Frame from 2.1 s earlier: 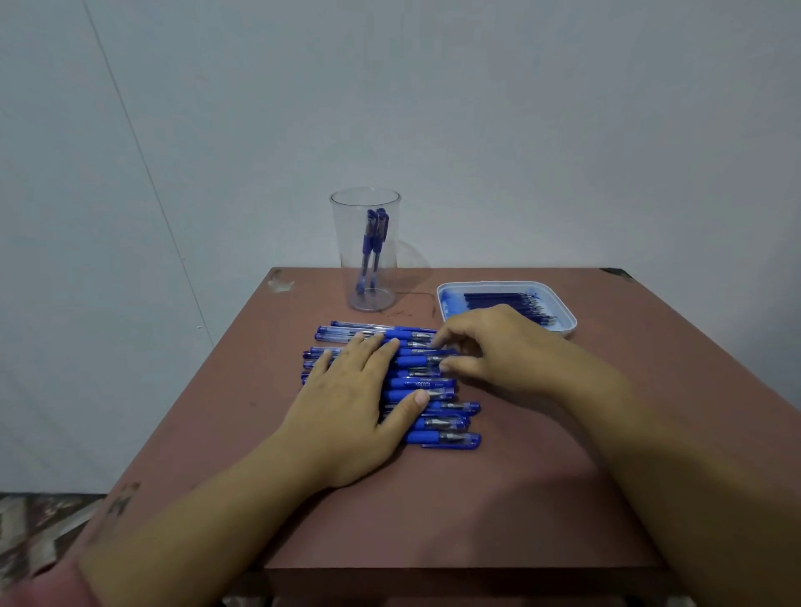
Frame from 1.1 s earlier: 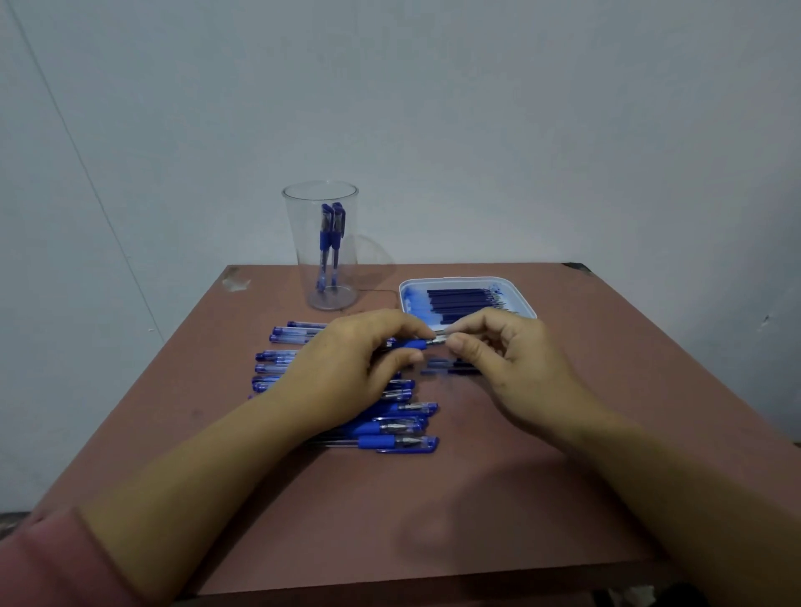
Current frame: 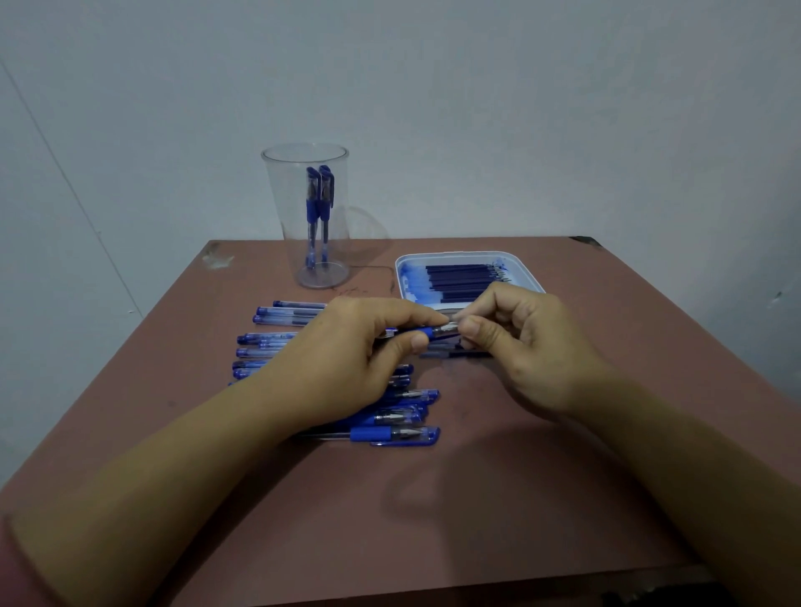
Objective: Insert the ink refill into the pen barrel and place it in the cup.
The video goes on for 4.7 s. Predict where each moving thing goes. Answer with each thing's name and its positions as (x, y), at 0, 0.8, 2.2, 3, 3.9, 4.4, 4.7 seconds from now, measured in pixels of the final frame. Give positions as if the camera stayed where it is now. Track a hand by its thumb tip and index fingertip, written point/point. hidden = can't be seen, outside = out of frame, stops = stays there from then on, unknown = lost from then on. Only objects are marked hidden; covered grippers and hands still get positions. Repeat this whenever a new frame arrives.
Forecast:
blue gel pen: (405, 333) (383, 336) (389, 339) (387, 343) (374, 332) stops
clear pen cap with blue clip: (451, 329) (456, 380) (456, 401) stops
metal pen tip cone: hidden (428, 332) (434, 337) (439, 340) (439, 364) stops
blue ink refill: hidden hidden hidden hidden (421, 333) (430, 341) (447, 335)
left hand: (423, 335)/(450, 317) (405, 340)/(418, 312) (415, 343)/(417, 322) (411, 344)/(422, 321) (391, 332)/(401, 314) (403, 340)/(416, 323) (401, 341)/(414, 323)
right hand: (456, 322)/(456, 329) (470, 386)/(469, 375) (434, 344)/(437, 340) (429, 345)/(430, 321) (443, 356)/(424, 355) (429, 338)/(419, 312) (468, 333)/(458, 326)

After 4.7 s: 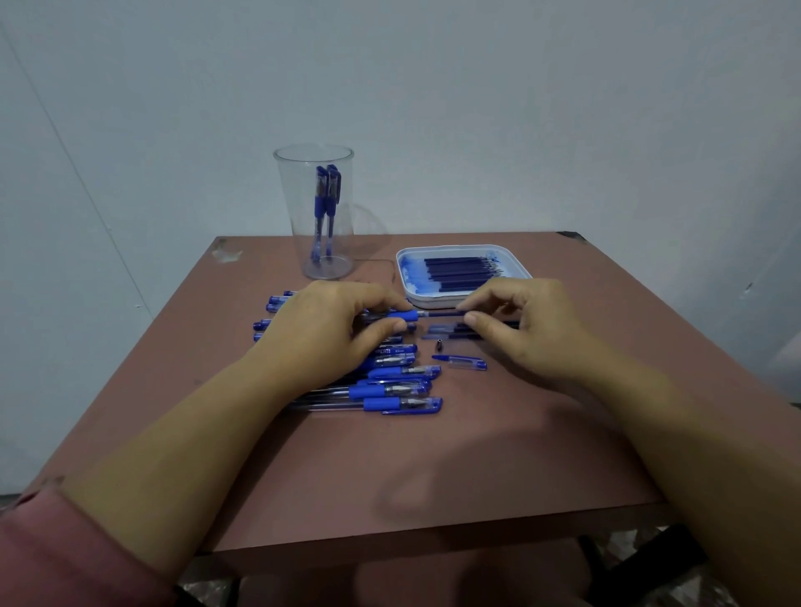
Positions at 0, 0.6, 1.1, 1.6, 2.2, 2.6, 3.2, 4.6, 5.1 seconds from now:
blue ink refill: (448, 313) (471, 314) (474, 326) (475, 324) (477, 320) (477, 320) (477, 320) hidden hidden
blue ink refill: hidden hidden hidden hidden hidden (456, 283) (474, 304) (449, 300) (428, 308)
left hand: (406, 322)/(417, 306) (405, 322)/(416, 304) (391, 315)/(400, 298) (394, 314)/(403, 298) (392, 313)/(400, 295) (388, 310)/(397, 295) (391, 311)/(400, 295) (395, 312)/(402, 299) (400, 316)/(408, 304)
right hand: (465, 316)/(456, 309) (450, 316)/(434, 301) (477, 323)/(466, 317) (436, 361)/(431, 341) (466, 271)/(455, 261) (457, 289)/(444, 274) (469, 314)/(455, 301) (464, 303)/(466, 295) (442, 307)/(434, 304)

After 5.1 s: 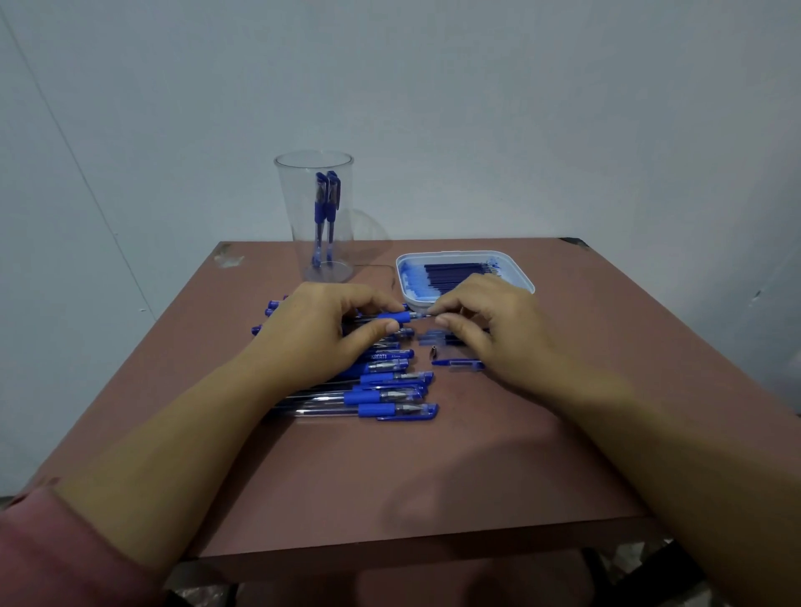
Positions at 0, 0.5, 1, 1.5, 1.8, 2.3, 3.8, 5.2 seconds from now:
blue gel pen: (380, 318) (377, 310) (381, 316) (385, 316) (384, 317) (388, 321) (389, 322) (339, 163)
clear pen cap with blue clip: (459, 363) (459, 363) (459, 363) (459, 363) (459, 363) (459, 363) (440, 320) (356, 123)
metal pen tip cone: (433, 353) (432, 346) (424, 312) (428, 313) (429, 313) (427, 318) hidden hidden
left hand: (396, 322)/(405, 309) (387, 317)/(396, 304) (397, 321)/(405, 307) (400, 322)/(410, 306) (401, 322)/(411, 306) (406, 324)/(415, 310) (404, 328)/(406, 312) (356, 362)/(348, 307)
right hand: (439, 313)/(431, 310) (431, 344)/(420, 343) (432, 316)/(426, 307) (425, 323)/(425, 298) (426, 323)/(424, 293) (427, 313)/(424, 311) (429, 328)/(429, 318) (360, 134)/(371, 117)

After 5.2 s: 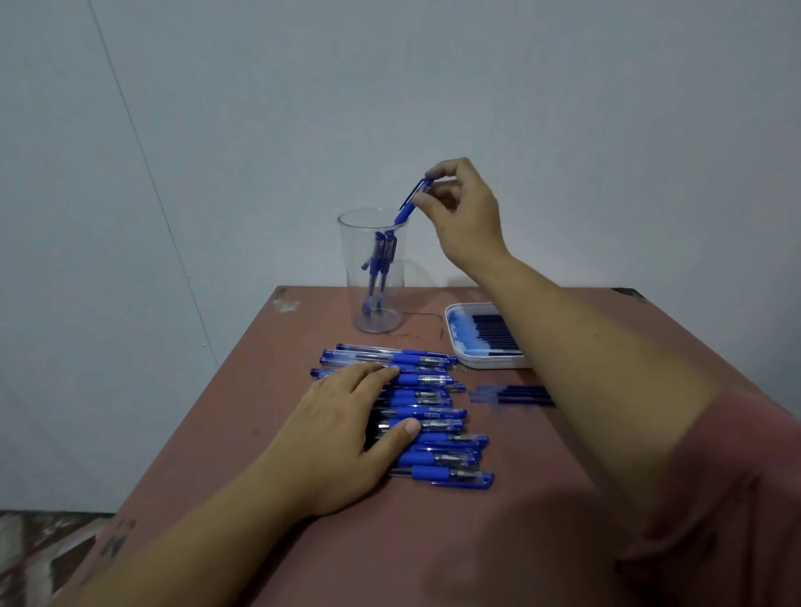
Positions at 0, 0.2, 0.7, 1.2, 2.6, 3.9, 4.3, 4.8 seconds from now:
blue gel pen: (397, 223) (383, 270) stops
clear pen cap with blue clip: (418, 193) (395, 237) (395, 237) (395, 237) hidden hidden hidden hidden
blue gel pen: (393, 369) (393, 369) (393, 369) (393, 369) (417, 358) (444, 388) (444, 387) (440, 383)
clear pen cap with blue clip: hidden hidden hidden (442, 373) (548, 368) (524, 447) stops
metal pen tip cone: hidden hidden hidden hidden (450, 354) (483, 387) stops
left hand: (412, 420)/(400, 360) (411, 418)/(401, 356) (411, 419)/(400, 357) (411, 417)/(400, 359) (424, 363)/(442, 342) (464, 391)/(469, 370) (462, 387)/(467, 367) (457, 384)/(457, 370)
right hand: (417, 197)/(428, 181) (407, 212)/(403, 205) (425, 270)/(413, 255) (436, 385)/(426, 363) (546, 362)/(543, 360) (481, 387)/(474, 379) (483, 382)/(481, 388) (483, 391)/(481, 372)

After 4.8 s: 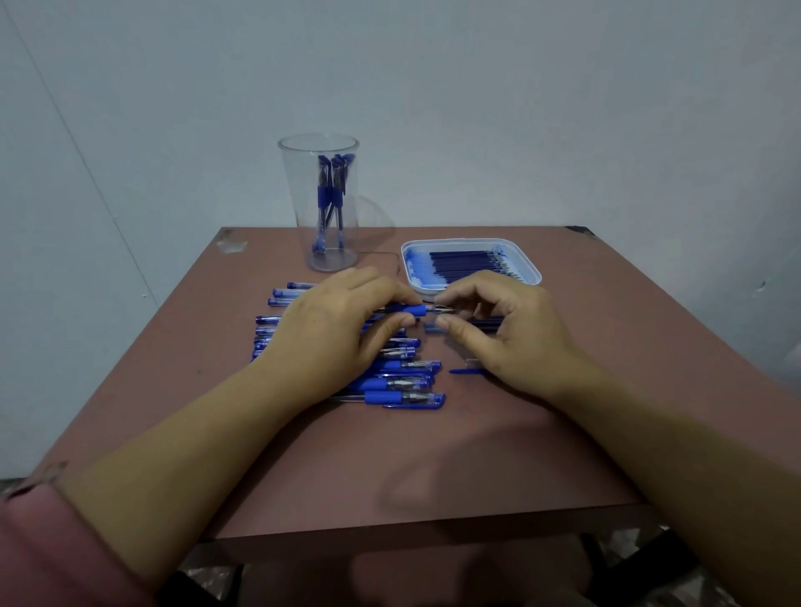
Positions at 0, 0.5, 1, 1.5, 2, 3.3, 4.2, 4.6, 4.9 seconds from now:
blue gel pen: (393, 313) (397, 313) (382, 304) (392, 311) (391, 311) (383, 305) stops
metal pen tip cone: (439, 309) (437, 310) (451, 339) (451, 346) stops
blue ink refill: hidden hidden (427, 302) (437, 307) (435, 308) (476, 321) (487, 317) (487, 317) hidden
blue ink refill: hidden hidden hidden hidden hidden hidden (461, 278) (471, 267) (476, 305)
left hand: (410, 311)/(410, 299) (414, 315)/(413, 301) (396, 308)/(399, 292) (408, 313)/(409, 301) (407, 313)/(408, 300) (395, 309)/(399, 292) (389, 303)/(392, 286) (390, 305)/(395, 289) (390, 307)/(395, 292)
right hand: (436, 319)/(433, 299) (438, 306)/(431, 310) (461, 332)/(445, 335) (437, 314)/(429, 296) (444, 317)/(429, 297) (477, 330)/(471, 318) (462, 280)/(462, 277) (480, 271)/(472, 264) (471, 313)/(470, 306)

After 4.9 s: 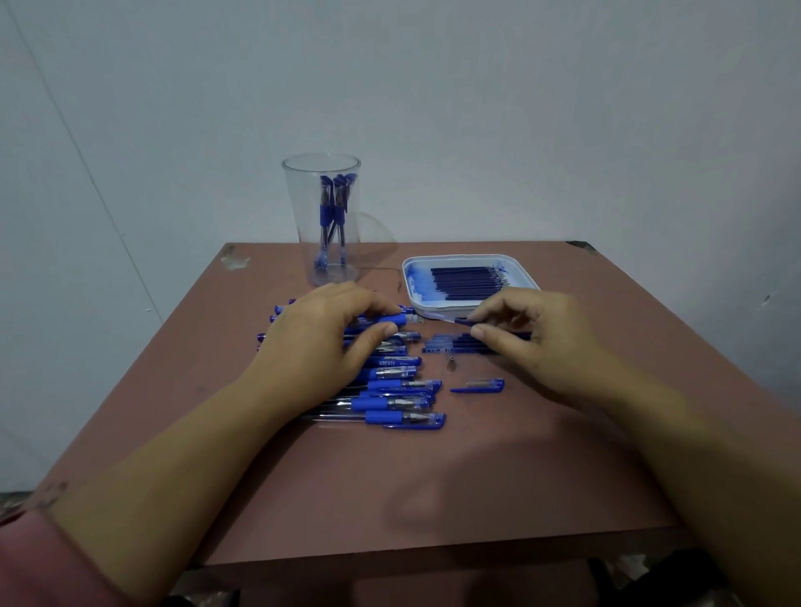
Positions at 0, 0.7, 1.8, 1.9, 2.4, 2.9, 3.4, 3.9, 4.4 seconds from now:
metal pen tip cone: (452, 364) (452, 364) (452, 364) (452, 364) (445, 361) (443, 322) stops
blue ink refill: (477, 323) (464, 330) (438, 323) (433, 326) (432, 322) (429, 322) hidden hidden hidden
left hand: (391, 325)/(396, 310) (395, 330)/(399, 316) (404, 331)/(406, 314) (404, 331)/(408, 317) (408, 329)/(409, 313) (411, 328)/(412, 313) (413, 331)/(416, 316) stops
right hand: (472, 331)/(470, 325) (462, 329)/(455, 321) (458, 324)/(450, 311) (457, 329)/(446, 320) (442, 367)/(439, 359) (443, 330)/(442, 320) (430, 335)/(423, 309) (436, 331)/(435, 317) (434, 337)/(434, 306)

